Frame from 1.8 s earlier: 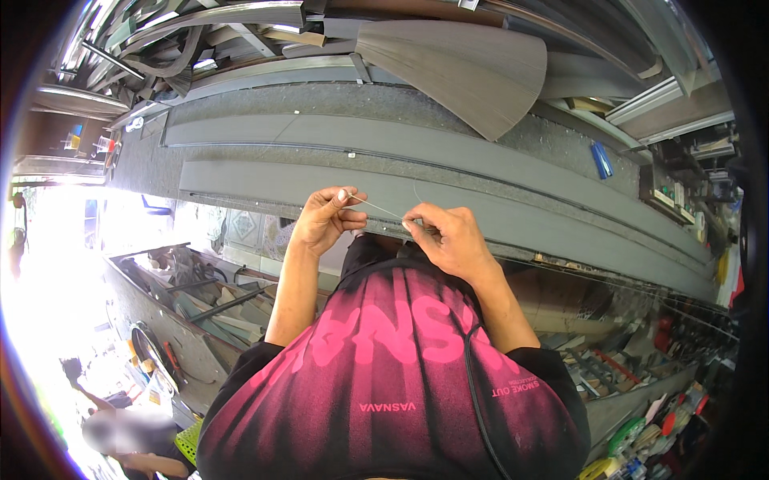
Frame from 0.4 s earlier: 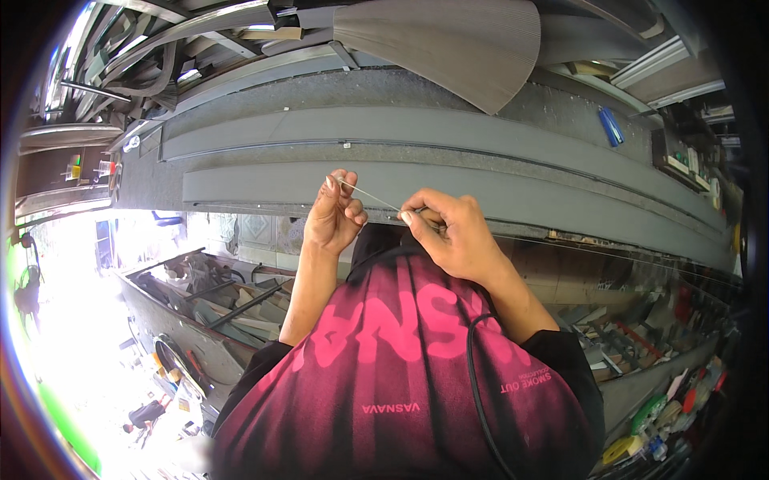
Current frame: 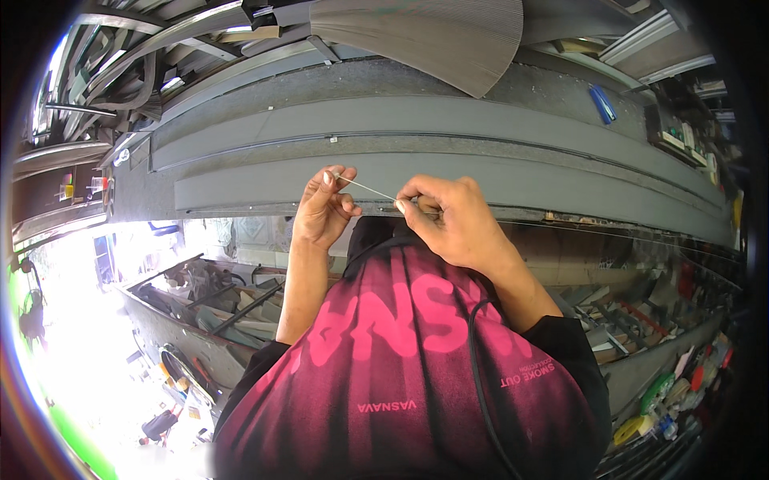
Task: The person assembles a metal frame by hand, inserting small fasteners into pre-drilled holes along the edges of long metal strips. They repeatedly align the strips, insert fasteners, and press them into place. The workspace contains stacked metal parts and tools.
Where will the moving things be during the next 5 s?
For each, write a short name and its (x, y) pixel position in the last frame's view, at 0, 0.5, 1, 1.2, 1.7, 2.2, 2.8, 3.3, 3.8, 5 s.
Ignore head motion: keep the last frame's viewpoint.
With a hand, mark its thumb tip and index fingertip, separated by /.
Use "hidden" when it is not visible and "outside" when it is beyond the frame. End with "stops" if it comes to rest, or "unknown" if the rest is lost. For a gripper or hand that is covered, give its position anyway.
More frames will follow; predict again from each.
long metal needle: (370, 190) (384, 198) (417, 207) (417, 202) (382, 210) (372, 210) (364, 234) (383, 159) (397, 110) (397, 110)
small white plastic clip: (334, 175) (351, 184) (377, 204) (389, 196) (387, 202) (391, 200) (362, 230) (311, 187) (374, 203) (351, 213)
thin gray thread: (511, 223) (404, 229) (421, 233) (419, 222) (405, 174) (414, 175) (499, 208) (411, 165) (388, 166) (364, 209)
left hand: (320, 177)/(335, 168) (345, 189)/(348, 181) (378, 211)/(374, 202) (387, 204)/(383, 192) (392, 214)/(374, 206) (395, 212)/(378, 205) (364, 237)/(358, 226) (308, 193)/(306, 187) (366, 209)/(369, 199) (339, 218)/(344, 209)
right hand: (402, 207)/(407, 206) (409, 215)/(409, 214) (423, 215)/(424, 214) (411, 208)/(412, 205) (406, 206)/(407, 202) (404, 206)/(401, 198) (397, 225)/(393, 216) (408, 122)/(420, 119) (406, 160)/(398, 147) (375, 210)/(373, 198)

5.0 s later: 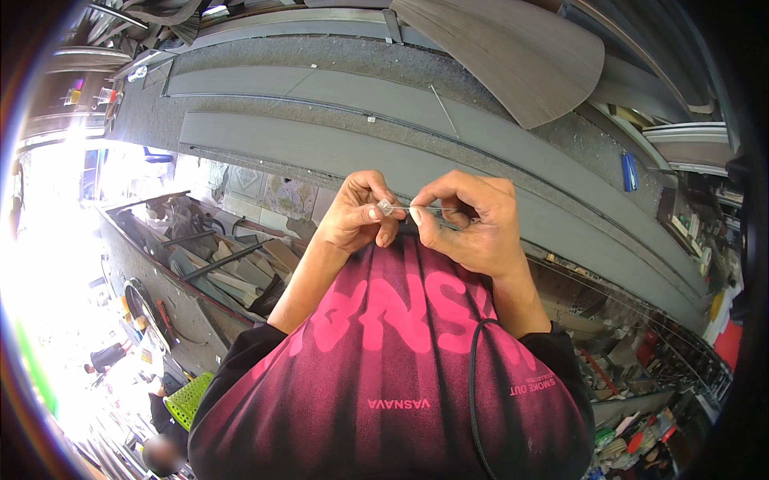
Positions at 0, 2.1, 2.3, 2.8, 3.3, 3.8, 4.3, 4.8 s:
small white plastic clip: (386, 208) hidden hidden hidden hidden hidden hidden (452, 157)
thin gray thread: (404, 209) (505, 183) (519, 190) (511, 201) (478, 179) (488, 183) (476, 190) (477, 193)
left hand: (373, 210)/(378, 201) (498, 184)/(493, 182) (505, 194)/(501, 193) (494, 209)/(489, 204) (478, 168)/(477, 170) (484, 184)/(478, 182) (467, 188)/(463, 186) (469, 192)/(467, 185)
right hand: (418, 215)/(422, 204) (516, 178)/(513, 180) (536, 185)/(533, 190) (529, 192)/(528, 212) (479, 193)/(479, 193) (494, 185)/(489, 187) (484, 195)/(494, 192) (483, 195)/(487, 193)

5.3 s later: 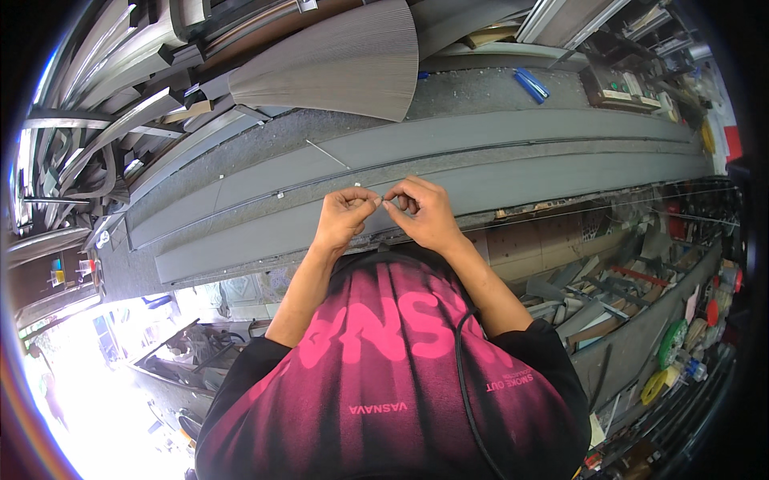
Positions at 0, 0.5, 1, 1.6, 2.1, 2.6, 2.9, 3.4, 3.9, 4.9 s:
thin gray thread: (382, 200) (387, 216) (387, 209) (403, 206) (387, 202) (386, 200) (388, 210) (394, 215) (383, 210) (366, 239)
left hand: (377, 200)/(376, 202) (378, 223)/(375, 217) (381, 212)/(378, 207) (393, 211)/(389, 210) (383, 200)/(384, 199) (381, 200)/(381, 204) (384, 210)/(384, 211) (388, 217)/(386, 211) (380, 208)/(382, 210) (340, 229)/(339, 226)
right hand: (390, 207)/(392, 199) (392, 211)/(395, 217) (388, 211)/(394, 211) (409, 196)/(414, 205) (388, 206)/(394, 210) (389, 200)/(392, 198) (393, 209)/(397, 202) (398, 214)/(401, 212) (389, 215)/(391, 207) (387, 242)/(393, 237)

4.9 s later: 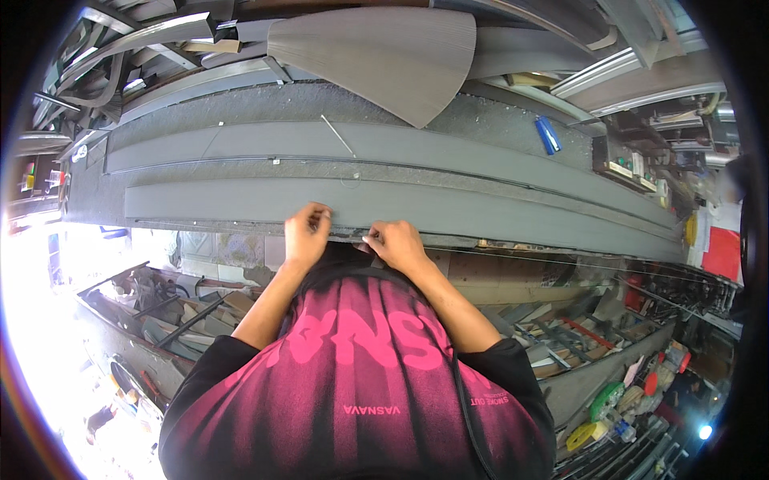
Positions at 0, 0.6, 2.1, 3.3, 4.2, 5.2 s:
thin gray thread: (348, 230) (354, 245) (361, 233) hidden hidden hidden
left hand: (327, 213)/(326, 210) (348, 236)/(346, 235) (346, 232)/(349, 223) (344, 231)/(352, 223) (354, 209)/(353, 206) (352, 216)/(354, 208)
right hand: (368, 239)/(375, 236) (361, 248)/(367, 244) (366, 233)/(373, 233) (367, 223)/(373, 220) (366, 225)/(366, 209) (366, 223)/(367, 215)

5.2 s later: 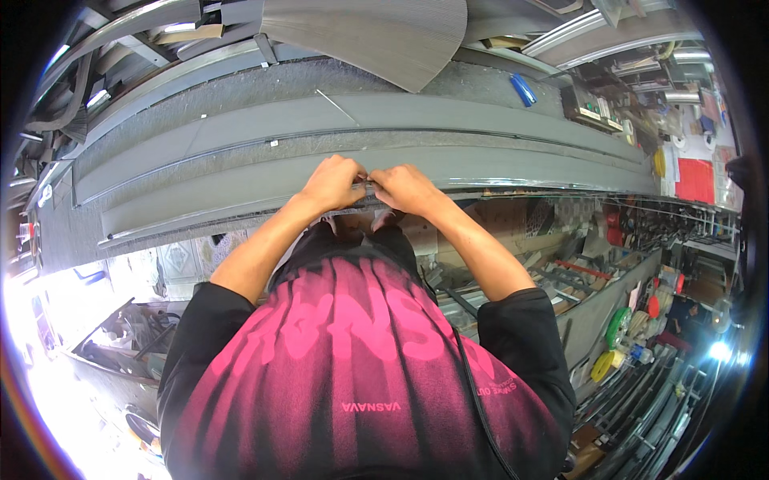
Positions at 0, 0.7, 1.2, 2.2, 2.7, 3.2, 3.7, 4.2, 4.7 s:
long gray strip with metal edge: (379, 164) (377, 165) (376, 165) (382, 178) (381, 180) (379, 183) (378, 185) (388, 180) (378, 178)
left hand: (361, 186)/(361, 178) (363, 187)/(357, 182) (359, 189)/(357, 182) (349, 161)/(346, 147) (357, 161)/(356, 153) (355, 160)/(355, 156) (352, 158)/(351, 153) (358, 166)/(367, 144) (363, 157)/(363, 151)
right hand: (377, 190)/(376, 182) (375, 185)/(380, 179) (380, 190)/(381, 180) (415, 212)/(416, 200) (392, 147)/(388, 138) (372, 157)/(369, 150) (368, 162)/(372, 155) (371, 152)/(370, 151) (378, 151)/(378, 146)

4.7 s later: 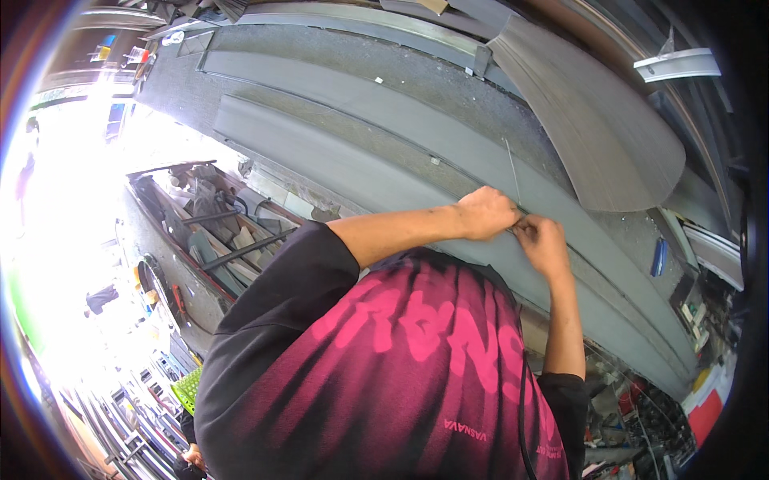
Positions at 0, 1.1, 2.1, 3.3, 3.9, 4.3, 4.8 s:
small white plastic clip: (434, 160) (434, 160) (434, 160) (434, 160) (434, 160) (422, 147) (406, 131)
long gray strip with metal edge: (499, 246) (474, 248) (469, 246) (472, 225) stops
left hand: (501, 225)/(505, 219) (491, 216)/(494, 217) (492, 212)/(496, 213) (264, 122)/(265, 117) (316, 93)/(321, 88) (426, 162)/(432, 162) (401, 132)/(409, 127)
right hand: (517, 232)/(520, 226) (510, 228)/(512, 226) (508, 224)/(517, 223) (403, 90)/(412, 95) (308, 145)/(310, 148) (307, 182)/(311, 182) (318, 170)/(321, 173)

